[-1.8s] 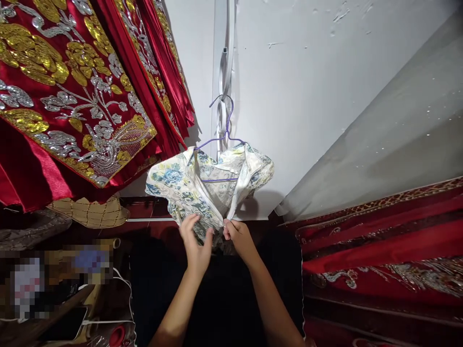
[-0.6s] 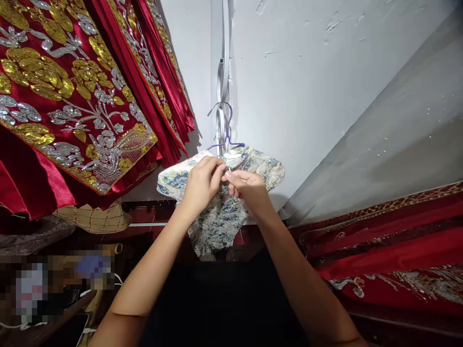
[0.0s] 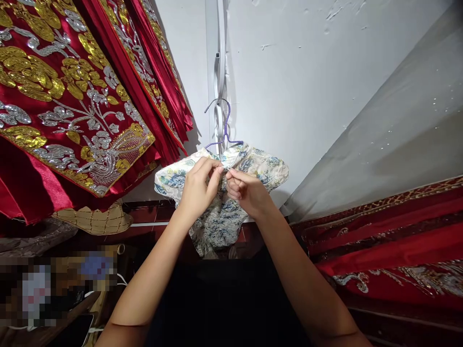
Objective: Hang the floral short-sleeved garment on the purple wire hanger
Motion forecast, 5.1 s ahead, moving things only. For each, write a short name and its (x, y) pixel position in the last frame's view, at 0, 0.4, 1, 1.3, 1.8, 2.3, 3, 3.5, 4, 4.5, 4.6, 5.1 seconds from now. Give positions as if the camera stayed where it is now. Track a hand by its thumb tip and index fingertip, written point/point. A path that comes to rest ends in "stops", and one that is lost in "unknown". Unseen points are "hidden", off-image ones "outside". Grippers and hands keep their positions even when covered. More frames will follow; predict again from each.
floral short-sleeved garment: (219, 204) (221, 206) (216, 194) (232, 206) (225, 243) (212, 226) (215, 216) (236, 197) (230, 196) (253, 210) (244, 223) (150, 253)
purple wire hanger: (225, 143) (225, 143) (225, 143) (225, 143) (225, 143) (225, 143) (233, 153) (223, 141) (224, 138) (239, 149) (206, 175) (161, 169)
left hand: (223, 169)/(225, 171) (224, 168)/(225, 170) (164, 198)/(168, 198) (196, 203)/(198, 203) (217, 209)/(229, 203) (187, 223)/(184, 231) (191, 165)/(198, 154) (183, 151)/(184, 150) (173, 166)/(176, 169) (205, 171)/(202, 150) (210, 178)/(211, 167) (159, 127)/(195, 150)
right hand: (230, 169)/(228, 177) (228, 172)/(226, 178) (226, 213)/(232, 221) (255, 224)/(256, 229) (224, 228)/(219, 233) (229, 181)/(230, 185) (244, 205)/(239, 200) unknown

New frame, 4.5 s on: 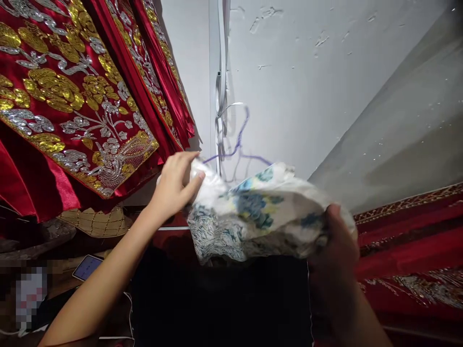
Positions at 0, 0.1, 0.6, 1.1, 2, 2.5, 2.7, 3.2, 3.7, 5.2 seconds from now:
floral short-sleeved garment: (250, 214) (240, 226) (151, 251) (218, 202) (204, 208) (223, 201) (222, 201) (213, 201) (216, 199) (219, 202)
purple wire hanger: (237, 156) (206, 180) (166, 172) (221, 134) (216, 152) stops
left hand: (205, 176)/(203, 156) (210, 183)/(211, 173) (165, 135)/(196, 157) (171, 182)/(182, 177) (173, 225)/(159, 222) (220, 232)/(223, 231) (219, 235)/(219, 235) (221, 234)/(221, 237) (224, 235)/(227, 235) (199, 165)/(200, 164)
right hand: (329, 208)/(318, 204) (297, 227)/(291, 224) (241, 188)/(237, 177) (298, 149)/(291, 154) (224, 222)/(224, 238) (220, 226)/(217, 241) (219, 232)/(214, 241) (219, 207)/(219, 219) (222, 229)/(226, 238) (222, 183)/(222, 197)

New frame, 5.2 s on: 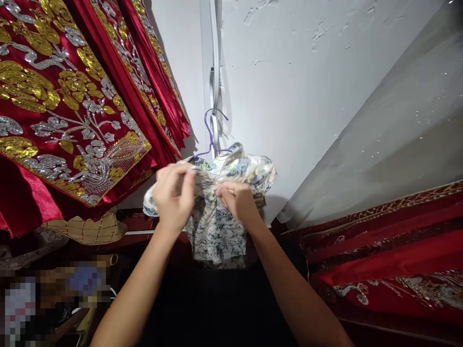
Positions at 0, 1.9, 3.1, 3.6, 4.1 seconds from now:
floral short-sleeved garment: (216, 207) (225, 271) (217, 220) (214, 220) (218, 226)
purple wire hanger: (213, 149) (213, 149) (213, 149) (226, 162) (217, 161)
left hand: (193, 169)/(194, 168) outside/(226, 332) (174, 198)/(172, 204) (173, 190)/(177, 186) (178, 169)/(187, 165)
right hand: (218, 187)/(219, 202) (218, 250)/(224, 251) (256, 194)/(258, 197) (245, 200)/(252, 205) (262, 205)/(258, 177)

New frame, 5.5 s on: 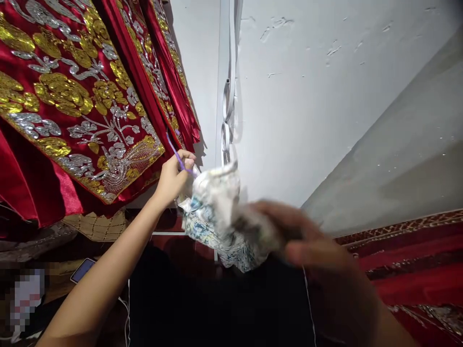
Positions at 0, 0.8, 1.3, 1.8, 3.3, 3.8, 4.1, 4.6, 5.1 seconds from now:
floral short-sleeved garment: (226, 222) (205, 232) (215, 210) (216, 210) (227, 210) (226, 210) (221, 206) (236, 219) (237, 246)
purple wire hanger: (184, 167) (228, 182) (227, 164) stops
right hand: (275, 227)/(252, 204) (252, 218)/(262, 189) (250, 203)/(263, 172) (223, 228)/(223, 246) (245, 169)/(241, 181) (236, 194)/(235, 207) (233, 215)/(235, 230) (244, 241)/(245, 254) (245, 222)/(226, 223)

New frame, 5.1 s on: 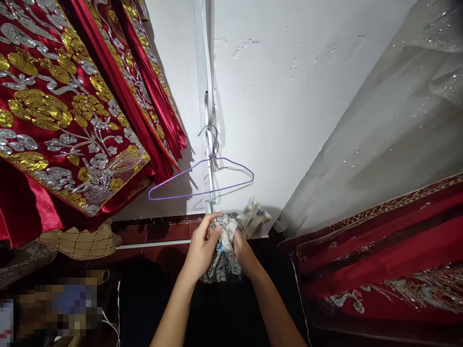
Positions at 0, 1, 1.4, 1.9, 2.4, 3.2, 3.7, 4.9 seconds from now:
floral short-sleeved garment: (226, 246) (209, 237) (205, 227) (204, 231) (220, 224) (225, 211) (224, 212) (189, 260)
purple wire hanger: (211, 171) (211, 171) (222, 169) (221, 171) (216, 167) (212, 161) (212, 159) (155, 229)
left hand: (219, 225)/(219, 215) (168, 241)/(171, 242) (156, 210)/(162, 205) (174, 195)/(181, 186) (171, 181)/(179, 174) unknown
right hand: (232, 222)/(215, 224) (235, 204)/(234, 203) (242, 208)/(250, 210) (236, 217)/(236, 219) (265, 200)/(269, 183) (247, 172)/(240, 177) (258, 187)/(249, 187) (235, 231)/(227, 232)

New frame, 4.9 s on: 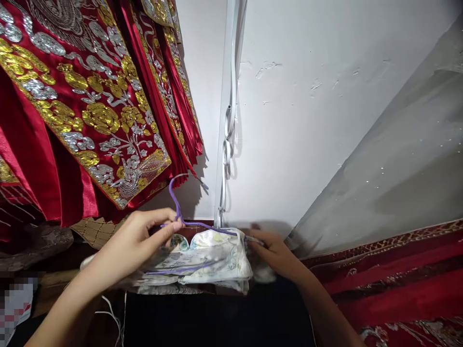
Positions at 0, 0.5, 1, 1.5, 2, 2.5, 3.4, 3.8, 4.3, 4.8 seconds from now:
floral short-sleeved garment: (203, 262) (217, 221) (228, 228) (218, 221) (219, 225) (221, 223) (231, 226) (234, 232) (222, 269) (215, 247)
purple wire hanger: (181, 227) (215, 158) (225, 175) stops
left hand: (181, 228)/(180, 236) (199, 233)/(191, 225) (212, 233)/(211, 242) (217, 252)/(220, 245) (220, 255)/(222, 261) (216, 216)/(216, 201) (183, 231)/(183, 227) (199, 236)/(199, 239) (221, 231)/(225, 228) (193, 247)/(186, 251)
right hand: (247, 241)/(238, 241) (269, 181)/(262, 184) (288, 233)/(288, 230) (225, 247)/(223, 266) (231, 228)/(229, 239) (228, 202)/(222, 210) (222, 250)/(220, 263) (233, 254)/(233, 268) (228, 242)/(215, 250) (236, 202)/(234, 206)

